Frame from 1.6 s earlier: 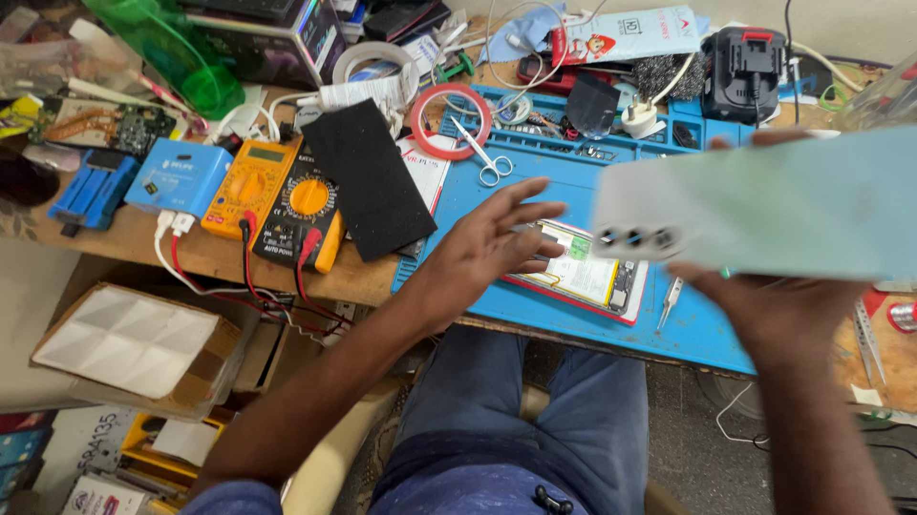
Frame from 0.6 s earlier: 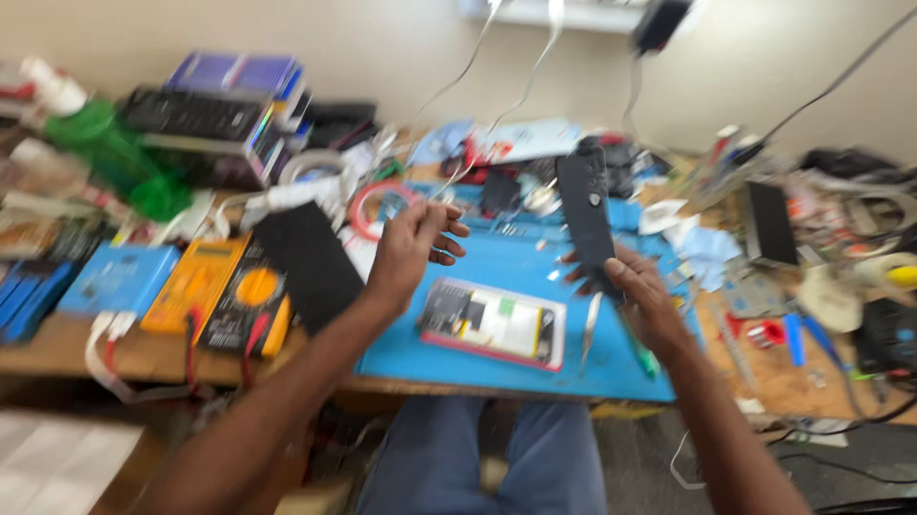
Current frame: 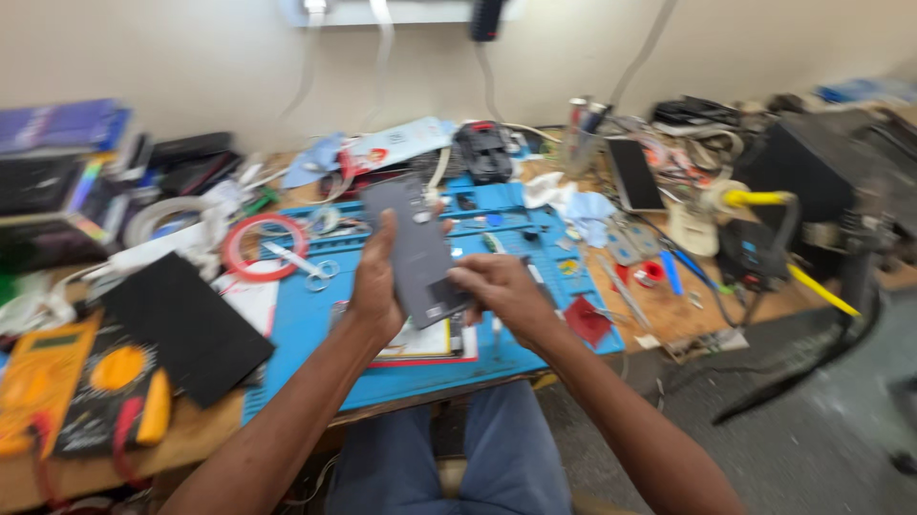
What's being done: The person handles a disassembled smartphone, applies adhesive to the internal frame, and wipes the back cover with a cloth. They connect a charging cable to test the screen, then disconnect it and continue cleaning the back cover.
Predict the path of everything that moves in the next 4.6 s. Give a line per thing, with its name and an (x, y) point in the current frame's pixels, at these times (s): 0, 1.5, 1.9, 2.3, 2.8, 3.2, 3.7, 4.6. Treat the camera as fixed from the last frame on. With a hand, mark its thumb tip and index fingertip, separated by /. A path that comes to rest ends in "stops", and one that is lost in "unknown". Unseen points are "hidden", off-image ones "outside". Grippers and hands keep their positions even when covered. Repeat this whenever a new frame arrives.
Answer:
pale green phone back cover: (415, 250) (381, 243) (354, 217) (372, 213) (411, 247) (401, 223) (401, 313) (396, 332)
smartphone: (408, 338) (408, 338) (408, 338) (408, 338) (408, 338) (408, 338) (408, 338) (379, 342)
left hand: (385, 213)/(426, 213) (340, 210)/(399, 186) (291, 195)/(325, 149) (299, 197)/(360, 169) (388, 209)/(402, 185) (364, 199)/(378, 182) (289, 258)/(284, 219) (316, 341)/(303, 291)
right hand: (464, 275)/(459, 286) (346, 269)/(353, 182) (363, 371)/(377, 267) (353, 349)/(359, 246) (415, 178)/(410, 171) (462, 237)/(459, 221) (428, 353)/(406, 303) (424, 367)/(401, 321)

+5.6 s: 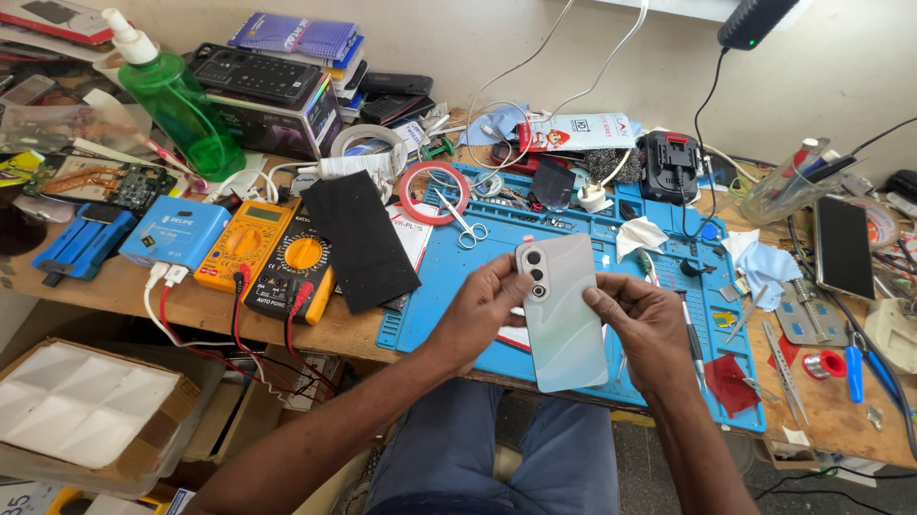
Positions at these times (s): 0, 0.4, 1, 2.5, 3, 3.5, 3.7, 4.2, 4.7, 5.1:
pale green phone back cover: (562, 313) (563, 322) (568, 344) (565, 262) (558, 280) (549, 285) (546, 279) (537, 281) (531, 278) (517, 265)
smartphone: (562, 313) (563, 322) (566, 345) (564, 261) (558, 280) (549, 285) (544, 279) (533, 281) (527, 278) (512, 266)
left hand: (531, 277)/(548, 268) (530, 265)/(550, 261) (545, 281)/(565, 279) (541, 329)/(549, 317) (538, 301)/(546, 297) (526, 282)/(537, 278) (529, 283)/(530, 266) (528, 297)/(525, 258) (525, 284)/(520, 248) (504, 267)/(504, 242)
right hand: (588, 297)/(583, 281) (591, 310)/(587, 292) (609, 301)/(603, 301) (582, 327)/(579, 304) (583, 317)/(577, 303) (568, 326)/(588, 288) (530, 353)/(576, 274) (535, 357)/(558, 289) (543, 341)/(557, 284) (543, 352)/(544, 333)

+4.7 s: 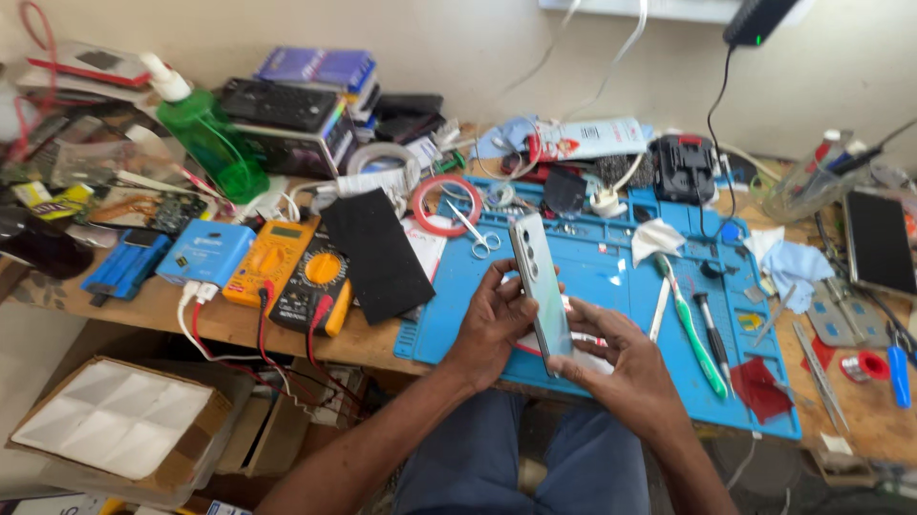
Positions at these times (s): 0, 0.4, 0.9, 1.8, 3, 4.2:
pale green phone back cover: (543, 292) (528, 280) hidden hidden hidden hidden
smartphone: (539, 292) (523, 281) (558, 282) (589, 304) (542, 308) (542, 308)
white multi-head charging cable: (229, 363) (229, 363) (229, 363) (282, 404) (307, 414) (422, 462)
left hand: (535, 298)/(530, 262) (514, 282)/(516, 257) (548, 296)/(508, 245) (285, 371)/(281, 364) (189, 364)/(204, 364) (190, 404)/(198, 394)
right hand: (557, 355)/(570, 297) (557, 366)/(556, 347) (578, 350)/(587, 313) (561, 350)/(563, 321) (427, 501)/(405, 476) outside

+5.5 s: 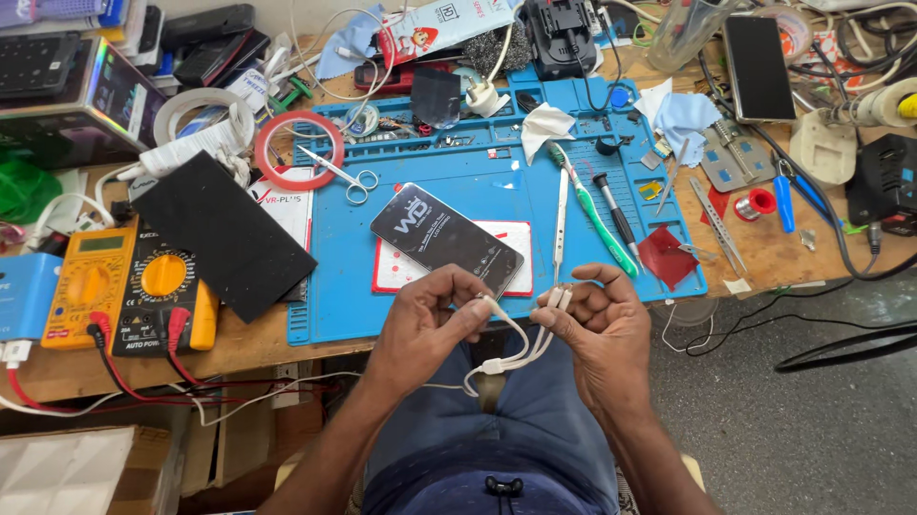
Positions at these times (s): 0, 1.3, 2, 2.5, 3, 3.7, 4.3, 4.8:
smartphone: (446, 240) (409, 218) (404, 209) (390, 204) (400, 215) (408, 213) (509, 231) (505, 235)
white multi-head charging cable: (490, 368) (495, 379) (504, 405) (497, 382) (493, 354) (484, 353) (476, 405) (485, 424)
left hand: (487, 306)/(491, 298) (396, 238)/(401, 224) (404, 246)/(389, 217) (389, 238)/(373, 211) (397, 242)/(386, 222) (415, 257)/(392, 220) (487, 308)/(483, 248) (500, 319)/(488, 251)
right hand: (544, 311)/(576, 272) (515, 296)/(506, 284) (486, 287)/(479, 282) (493, 302)/(483, 289) (483, 289)/(460, 288) (479, 294)/(462, 308) (527, 274)/(515, 257) (529, 274)/(509, 264)

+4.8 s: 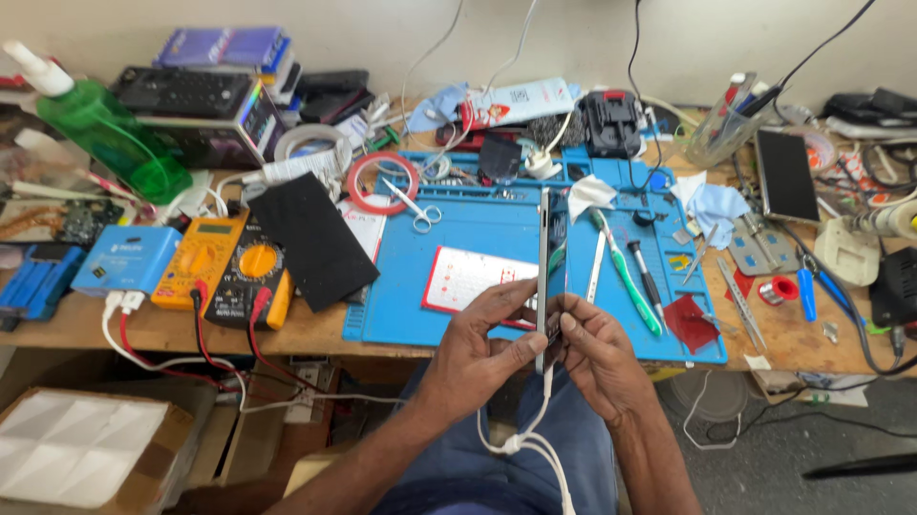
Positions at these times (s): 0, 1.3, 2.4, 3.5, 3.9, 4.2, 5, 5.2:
smartphone: (552, 279) (406, 350) (488, 306) (494, 304) (494, 302) (499, 287) (519, 259) (516, 266)
white multi-head charging cable: (512, 442) (326, 461) (255, 354) (256, 343) (255, 346) (352, 377) (492, 397) (492, 405)
small SIM tray: hidden (569, 214) (559, 208) (536, 281) hidden hidden hidden hidden
left hand: (541, 342)/(538, 286) (380, 352)/(397, 332) (467, 306)/(478, 288) (476, 296)/(482, 287) (477, 303)/(484, 283) (473, 288)/(482, 268) (495, 284)/(508, 270) (488, 283)/(503, 275)
right hand: (567, 317)/(550, 307) (566, 213)/(574, 210) (558, 218)/(569, 206) (547, 302)/(548, 284) (546, 302)/(546, 281) (568, 283)/(577, 233) (540, 292)/(536, 272) (538, 293)/(533, 277)

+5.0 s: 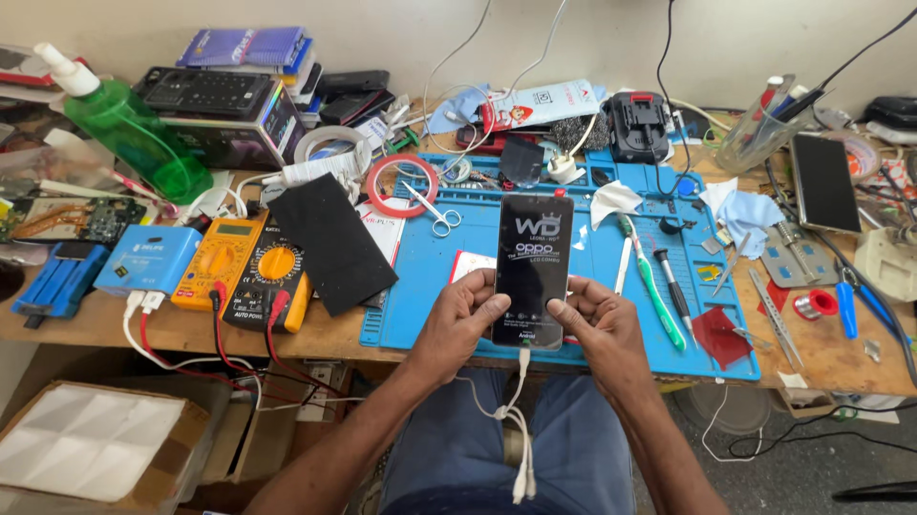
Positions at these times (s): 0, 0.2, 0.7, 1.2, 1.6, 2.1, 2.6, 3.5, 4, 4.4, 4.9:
smartphone: (532, 272) (529, 278) (533, 264) (530, 252) (533, 257) (535, 283) (538, 312) (529, 338) (531, 340) (508, 309) (533, 266)
white multi-head charging cable: (503, 412) (502, 420) (506, 404) (505, 402) (504, 401) (495, 410) (498, 420) (488, 446) (493, 447) (498, 436) (498, 408)
left hand: (507, 298)/(521, 283) (500, 295)/(515, 287) (509, 324)/(506, 268) (505, 316)/(507, 259) (509, 321)/(509, 267) (508, 299)/(514, 298) (514, 285)/(525, 285) (519, 273)/(518, 286) (519, 279)/(523, 287) (486, 238)/(489, 250) (504, 323)/(514, 308)
right hand: (553, 306)/(549, 284) (551, 306)/(546, 289) (547, 318)/(557, 268) (544, 322)/(558, 264) (531, 316)/(547, 272) (547, 294)/(549, 269) (564, 278)/(560, 259) (568, 271)/(544, 281) (567, 273)/(543, 285) (542, 325)/(528, 313) (552, 329)/(545, 294)

